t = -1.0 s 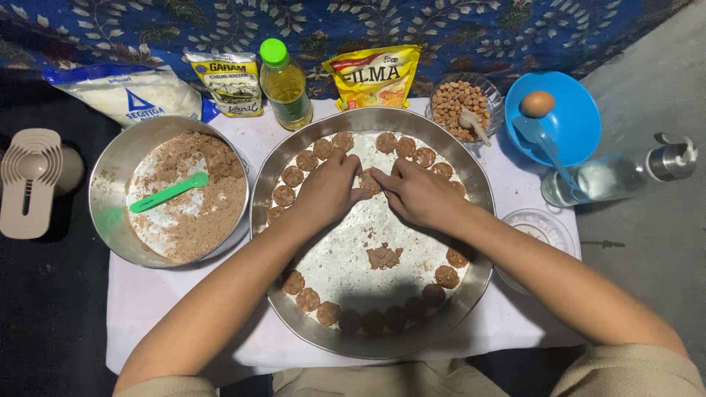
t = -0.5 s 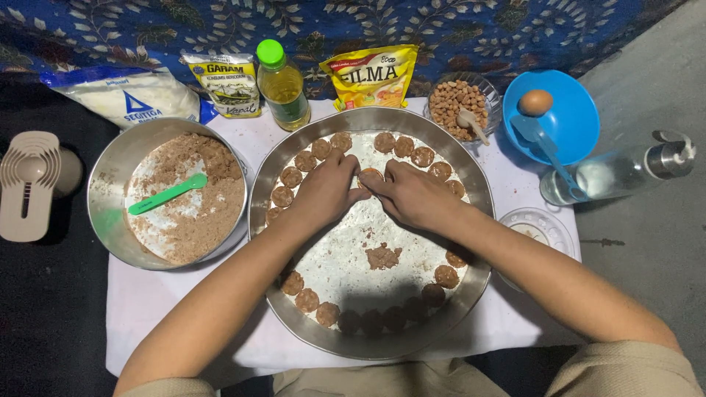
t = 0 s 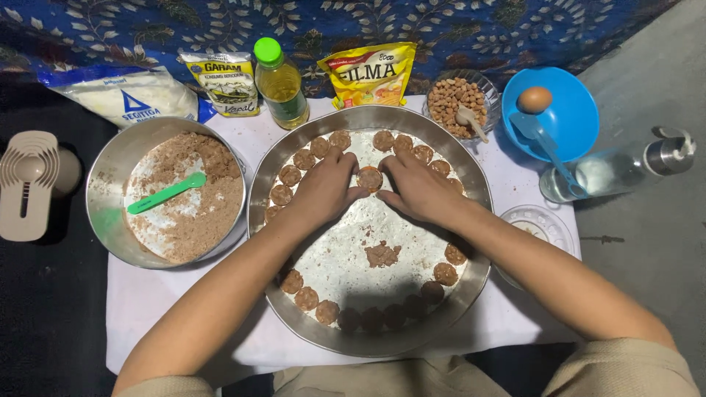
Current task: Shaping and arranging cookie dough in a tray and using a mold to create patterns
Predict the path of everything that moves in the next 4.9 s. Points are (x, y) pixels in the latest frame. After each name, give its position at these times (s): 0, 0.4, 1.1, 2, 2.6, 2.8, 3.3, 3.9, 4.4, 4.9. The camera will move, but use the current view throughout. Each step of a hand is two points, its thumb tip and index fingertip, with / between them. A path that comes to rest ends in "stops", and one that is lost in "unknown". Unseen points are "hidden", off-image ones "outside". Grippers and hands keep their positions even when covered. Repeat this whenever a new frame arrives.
small orange ring mold: (370, 180) (370, 179) (372, 179) (371, 179) (371, 179) (372, 178) (374, 178) (374, 186) (383, 215) (383, 215)
left hand: (368, 193)/(355, 172) (364, 193)/(352, 176) (360, 191)/(353, 180) (364, 193)/(361, 168) (365, 193)/(363, 167) (363, 192)/(363, 169) (366, 193)/(364, 167) (358, 199)/(359, 177) (348, 218)/(352, 189) (358, 217)/(353, 178)
right hand: (381, 198)/(383, 169) (382, 195)/(383, 167) (379, 193)/(381, 164) (380, 193)/(382, 165) (379, 194)/(382, 166) (380, 194)/(382, 166) (380, 195)/(380, 165) (389, 199)/(387, 192) (405, 201)/(393, 191) (404, 203)/(397, 194)

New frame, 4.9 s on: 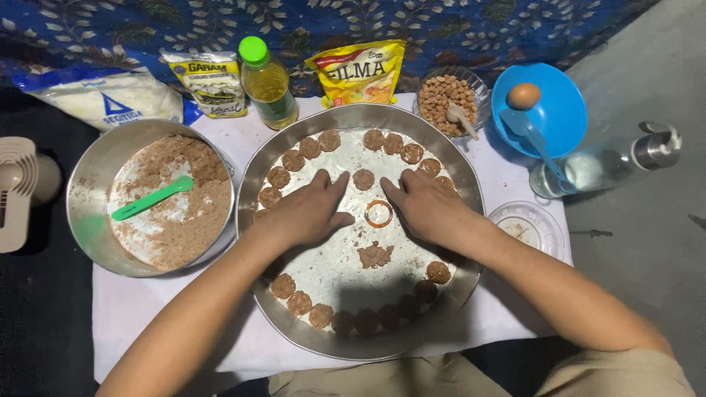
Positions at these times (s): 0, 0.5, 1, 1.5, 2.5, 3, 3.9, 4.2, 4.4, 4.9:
round brown cookie dough piece: (363, 179) (363, 179) (363, 179) (363, 179) (359, 177) (353, 158) (350, 144) stops
blue silicone spatula: (529, 133) (527, 135) (546, 133) (419, 197) (378, 198) (369, 177) (367, 171) (368, 170) (367, 170) (372, 176)
left hand: (352, 218)/(346, 179) (354, 219)/(349, 183) (349, 222)/(349, 181) (346, 230)/(345, 187) (348, 236)/(342, 190) (350, 231)/(344, 186) (332, 189)/(349, 164) stops
right hand: (398, 203)/(390, 194) (528, 160)/(532, 140) (581, 157)/(570, 148) (455, 212)/(421, 201) (390, 199)/(401, 206) (378, 185)/(378, 186) (379, 182)/(377, 179) (379, 182)/(377, 179) (378, 182)/(377, 179) (386, 185)/(386, 185)

